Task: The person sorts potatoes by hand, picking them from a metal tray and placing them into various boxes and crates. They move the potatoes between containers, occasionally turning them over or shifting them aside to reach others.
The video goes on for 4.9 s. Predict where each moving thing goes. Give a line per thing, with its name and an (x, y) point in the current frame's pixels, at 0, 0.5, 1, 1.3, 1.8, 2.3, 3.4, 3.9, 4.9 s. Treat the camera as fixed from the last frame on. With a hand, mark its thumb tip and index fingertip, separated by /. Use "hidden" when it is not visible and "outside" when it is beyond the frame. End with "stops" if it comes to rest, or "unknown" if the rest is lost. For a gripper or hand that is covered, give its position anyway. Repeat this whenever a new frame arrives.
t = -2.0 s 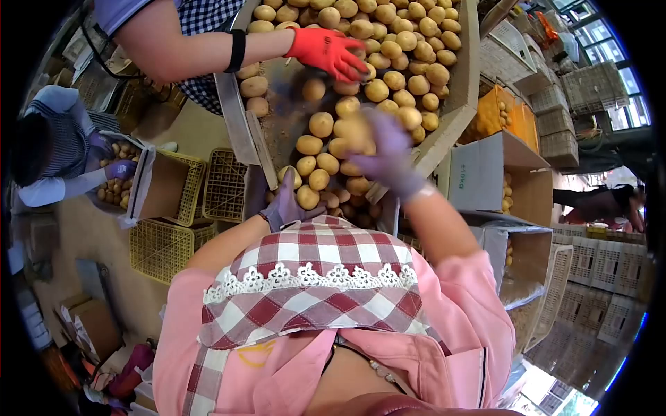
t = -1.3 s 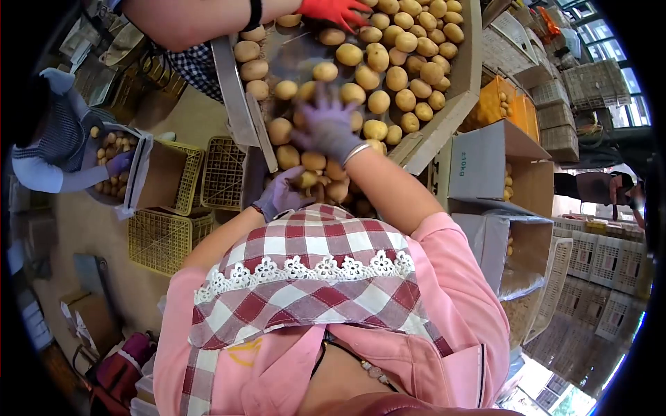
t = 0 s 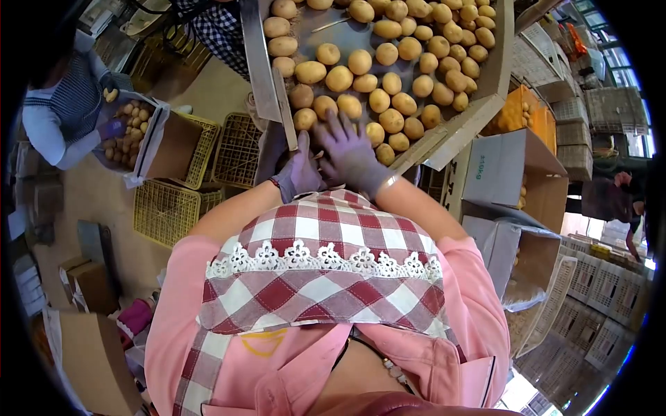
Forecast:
left hand: (304, 131)/(331, 142) (307, 132)/(334, 145) (312, 122)/(345, 148) (311, 125)/(337, 147) (326, 159)/(321, 144) (316, 145)/(329, 145) (315, 157)/(324, 157) (323, 161)/(333, 159) (343, 138)/(358, 154)
right hand: (326, 158)/(321, 127) (318, 144)/(310, 126) (390, 112)/(390, 94) (444, 71)/(460, 71) (360, 147)/(360, 120) (358, 142)/(369, 120) (332, 143)/(317, 118) (317, 135)/(311, 123) (437, 108)/(433, 98)

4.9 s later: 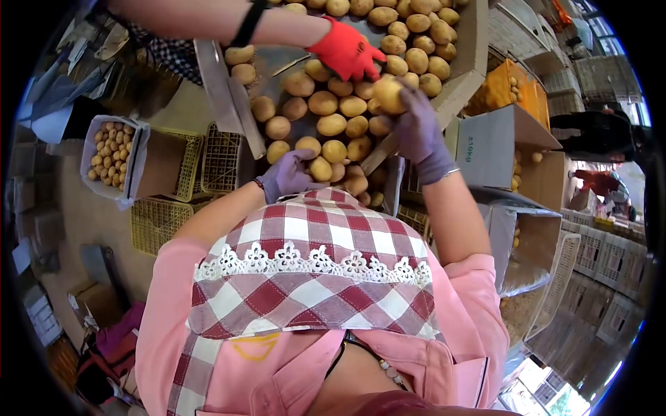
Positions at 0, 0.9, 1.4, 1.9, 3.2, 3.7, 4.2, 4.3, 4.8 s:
left hand: (306, 138)/(327, 151) (299, 101)/(320, 121) (302, 124)/(327, 152) (317, 135)/(329, 141) (288, 100)/(312, 120) (277, 162)/(294, 167) (270, 273)/(275, 268) (271, 270)/(275, 264) (256, 268)/(259, 264)
right hand: (399, 93)/(394, 83) (369, 209)/(381, 181) (296, 158)/(304, 148) (297, 155)/(301, 149) (524, 196)/(514, 179) (290, 150)/(286, 123) (346, 125)/(343, 97) (359, 98)/(360, 73) (327, 119)/(336, 87)

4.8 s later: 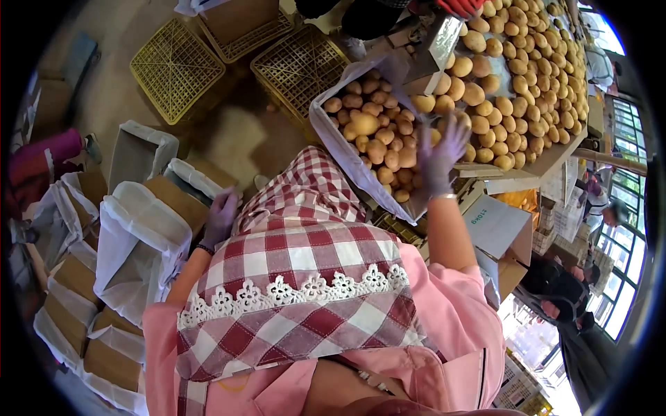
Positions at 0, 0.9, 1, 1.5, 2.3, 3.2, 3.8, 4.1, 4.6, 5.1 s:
cardboard box with white liner: (146, 245) (171, 247) (159, 249) (154, 247) (321, 139) (401, 152) (393, 146) (419, 149) stops
left hand: (233, 196)/(237, 192) (157, 240)/(144, 238) (158, 249)/(151, 250) (187, 225)/(178, 229) (368, 211)/(357, 206) (347, 137)/(341, 130) (342, 95)/(343, 87) (423, 112)/(416, 121) (440, 90)/(429, 124) (449, 91)/(439, 118)
right hand: (425, 124)/(453, 109) (423, 121)/(443, 103) (421, 120)/(442, 103) (425, 119)/(445, 102) (417, 119)/(437, 98) (418, 122)/(440, 100) (475, 132)/(483, 119) (503, 114)/(521, 125) (509, 143)/(520, 130) (469, 59)/(481, 51)

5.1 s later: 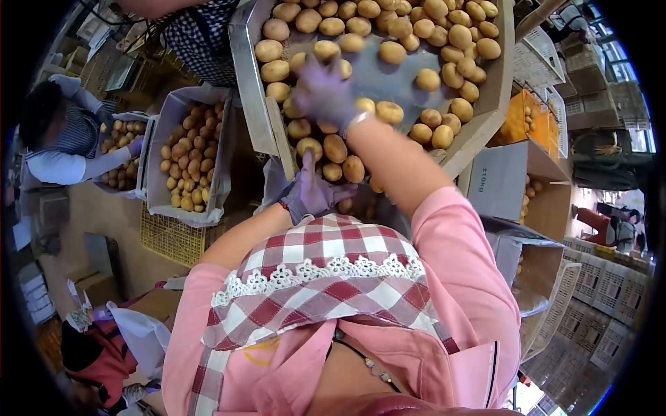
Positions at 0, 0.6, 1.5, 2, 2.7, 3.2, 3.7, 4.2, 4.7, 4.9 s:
left hand: (307, 147)/(337, 158) (304, 155)/(332, 164) (332, 184)/(326, 157) (308, 156)/(328, 170) (316, 142)/(344, 163) (308, 140)/(331, 153) (306, 142)/(330, 161) (302, 141)/(336, 163) (303, 139)/(324, 155) (304, 142)/(316, 156)
right hand: (301, 98)/(306, 74) (309, 174)/(305, 143) (313, 166)/(308, 146) (420, 122)/(424, 112) (570, 289)/(579, 294) (357, 106)/(363, 86) (440, 78)/(456, 76) (363, 157)/(360, 135) (318, 155)/(310, 137) (407, 94)/(408, 83)

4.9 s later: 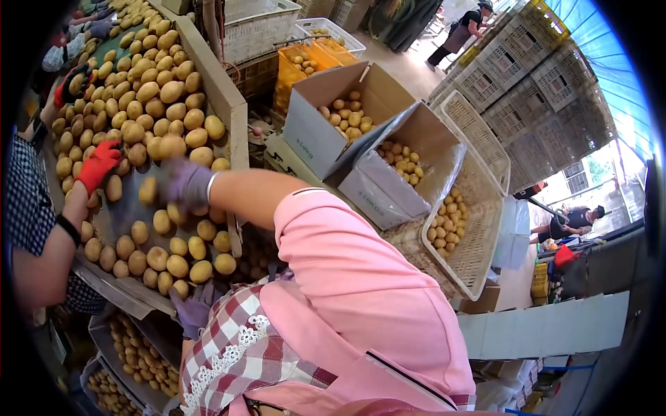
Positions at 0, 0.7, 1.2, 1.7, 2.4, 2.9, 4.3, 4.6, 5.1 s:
left hand: (169, 288)/(190, 283) (161, 287)/(190, 278) (166, 275)/(205, 267) (168, 270)/(208, 265) (166, 275)/(206, 268) (169, 280)/(211, 272) (170, 288)/(198, 277) stops
right hand: (171, 197)/(163, 191) (191, 269)/(168, 267) (209, 172)/(204, 145) (408, 90)/(430, 86) (233, 105)/(244, 73) (168, 273)/(149, 254) (191, 223)/(174, 195) (172, 216)/(165, 191) (186, 260)/(156, 235)

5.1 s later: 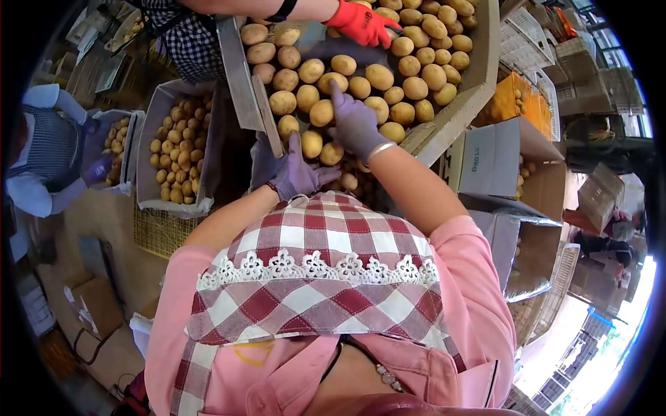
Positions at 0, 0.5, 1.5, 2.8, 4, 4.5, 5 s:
left hand: (293, 127)/(319, 149) (301, 131)/(332, 157) (286, 128)/(323, 153) (286, 129)/(305, 149) (301, 138)/(311, 151) (325, 180)/(312, 138) (285, 133)/(317, 153)
right hand: (333, 129)/(334, 85) (367, 72)/(373, 63) (412, 55)/(386, 60) (501, 92)/(521, 86) (396, 68)/(424, 60) (359, 117)/(370, 85) (338, 62)/(337, 43)

